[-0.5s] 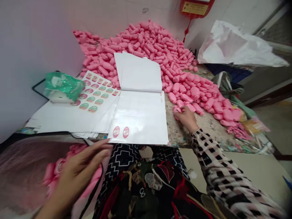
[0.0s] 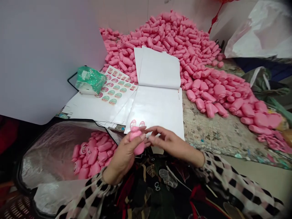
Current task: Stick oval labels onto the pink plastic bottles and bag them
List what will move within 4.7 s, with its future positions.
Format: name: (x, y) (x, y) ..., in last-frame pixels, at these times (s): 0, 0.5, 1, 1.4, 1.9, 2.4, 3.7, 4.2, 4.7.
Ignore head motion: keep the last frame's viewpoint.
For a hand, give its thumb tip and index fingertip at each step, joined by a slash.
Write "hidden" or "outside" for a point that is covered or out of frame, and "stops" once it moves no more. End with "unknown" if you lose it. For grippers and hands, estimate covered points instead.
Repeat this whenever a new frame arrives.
pink plastic bottle: (137, 141) (138, 143) (138, 143) (138, 142) (138, 143) (140, 144) (146, 142) (145, 145) hidden
pink oval label: (142, 125) (142, 125) (142, 125) (142, 125) (142, 125) (142, 126) (147, 139) (147, 141) hidden
small thin metal blade: hidden (147, 122) (147, 122) (147, 123) hidden hidden hidden (161, 138) (170, 124)
left hand: (145, 134)/(146, 128) (139, 146)/(145, 133) (139, 146)/(147, 132) (141, 145)/(147, 132) (141, 145)/(148, 131) (142, 145)/(148, 131) (139, 123)/(154, 129) (152, 137)/(155, 131) unknown
right hand: (150, 135)/(146, 131) (148, 122)/(149, 123) (149, 122)/(149, 123) (149, 123)/(149, 124) (148, 125)/(148, 127) (145, 124)/(148, 126) (152, 138)/(156, 140) (154, 139)/(156, 140) (167, 126)/(168, 122)

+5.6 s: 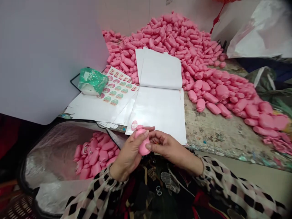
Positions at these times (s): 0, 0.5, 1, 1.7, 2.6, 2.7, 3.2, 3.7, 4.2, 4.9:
pink plastic bottle: (143, 141) (139, 142) (139, 142) (139, 143) (136, 145) (133, 147) (142, 140) (143, 141) (143, 151) hidden
pink oval label: (134, 125) (134, 125) (134, 125) (134, 126) (139, 120) (141, 121) (143, 142) (142, 142) (144, 152) hidden
small thin metal blade: (151, 123) (141, 122) (140, 122) hidden hidden hidden hidden hidden (159, 136) hidden
left hand: (147, 131)/(150, 127) (139, 145)/(140, 131) (137, 144)/(140, 129) (136, 144)/(140, 127) (136, 147)/(138, 131) (138, 146)/(136, 130) (135, 124)/(150, 130) (135, 124)/(150, 130) (155, 151)/(153, 142) (120, 139)/(122, 131)
right hand: (149, 144)/(144, 137) (142, 122)/(142, 122) (141, 122)/(142, 124) (138, 124)/(141, 127) (143, 117)/(147, 119) (145, 118)/(149, 120) (148, 139)/(153, 140) (147, 140)/(151, 141) (150, 142)/(154, 135) (167, 142)/(161, 134)

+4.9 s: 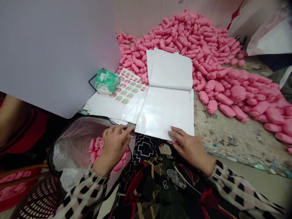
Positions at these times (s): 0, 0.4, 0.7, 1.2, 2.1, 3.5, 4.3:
pink plastic bottle: (212, 106) (212, 106) (212, 106) (212, 106) (211, 103) (182, 112) (183, 115)
white label backing sheet: (167, 111) (165, 110) (167, 94) (174, 59) (173, 68) stops
left hand: (130, 135)/(132, 128) (134, 122)/(138, 121) (136, 98)/(140, 92) (166, 86)/(170, 80) (159, 95)/(153, 87) (189, 114)/(186, 114) (191, 118)/(190, 109)
right hand: (175, 142)/(169, 133) (183, 136)/(177, 135) (201, 96)/(200, 101) (195, 28)/(199, 25) (211, 104)/(215, 103) (199, 104)/(196, 104) (196, 104)/(194, 105)

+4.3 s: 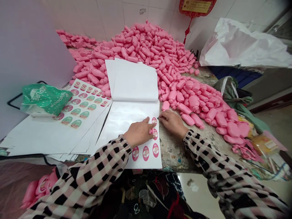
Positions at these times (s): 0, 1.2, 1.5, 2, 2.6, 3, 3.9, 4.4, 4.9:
pink plastic bottle: (151, 131) (153, 131) (154, 132) (145, 125) (143, 134) (143, 135) (144, 139) (94, 156) hidden
pink oval label: (154, 121) (155, 121) (154, 121) (161, 117) (143, 137) (143, 137) (144, 139) hidden hidden
small thin metal blade: (159, 117) hidden hidden hidden hidden hidden hidden (167, 116) (165, 122)
left hand: (156, 136)/(156, 124) (156, 139)/(159, 127) (157, 140)/(159, 127) (152, 127)/(152, 120) (134, 119)/(149, 124) (133, 119)/(149, 124) (151, 150)/(149, 132) (99, 156)/(104, 145) (76, 178)/(85, 160)
right hand: (160, 118)/(159, 119) (158, 119)/(160, 121) (157, 119)/(159, 122) (164, 115)/(166, 117) (147, 135)/(151, 137) (146, 135)/(150, 137) (153, 134)/(157, 134) (162, 119)/(164, 118) (164, 114)/(168, 113)

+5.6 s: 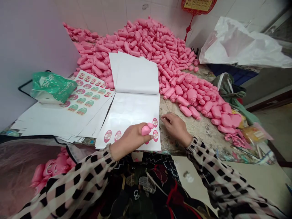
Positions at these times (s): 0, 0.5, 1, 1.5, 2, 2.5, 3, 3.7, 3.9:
pink plastic bottle: (146, 129) (152, 127) (153, 127) (153, 133) (153, 134) (143, 122) (143, 129) stops
pink oval label: (155, 122) (155, 122) (155, 122) (155, 122) (155, 122) (161, 117) (144, 130) stops
left hand: (153, 136)/(151, 134) (155, 131)/(152, 127) (155, 131)/(152, 124) (156, 137)/(158, 126) (157, 140)/(159, 130) (151, 122)/(152, 122) (135, 116)/(149, 123) stops
right hand: (163, 119)/(161, 119) (161, 120)/(160, 121) (161, 120)/(160, 121) (158, 120)/(160, 122) (158, 120)/(160, 124) (163, 117)/(166, 119) (147, 129)/(151, 131) stops

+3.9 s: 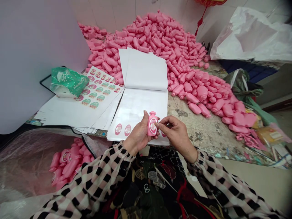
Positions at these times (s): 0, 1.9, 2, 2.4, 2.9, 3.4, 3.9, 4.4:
pink plastic bottle: (195, 108) (193, 109) (184, 116) (158, 138) (161, 141) (161, 145) (161, 145) (161, 148)
right hand: (157, 124)/(159, 125) (190, 110)/(193, 107) (186, 113)/(184, 113) (164, 135)/(161, 140) (171, 127)/(170, 128) (170, 128)/(169, 129) (168, 129)/(170, 131) (171, 130)/(171, 132)

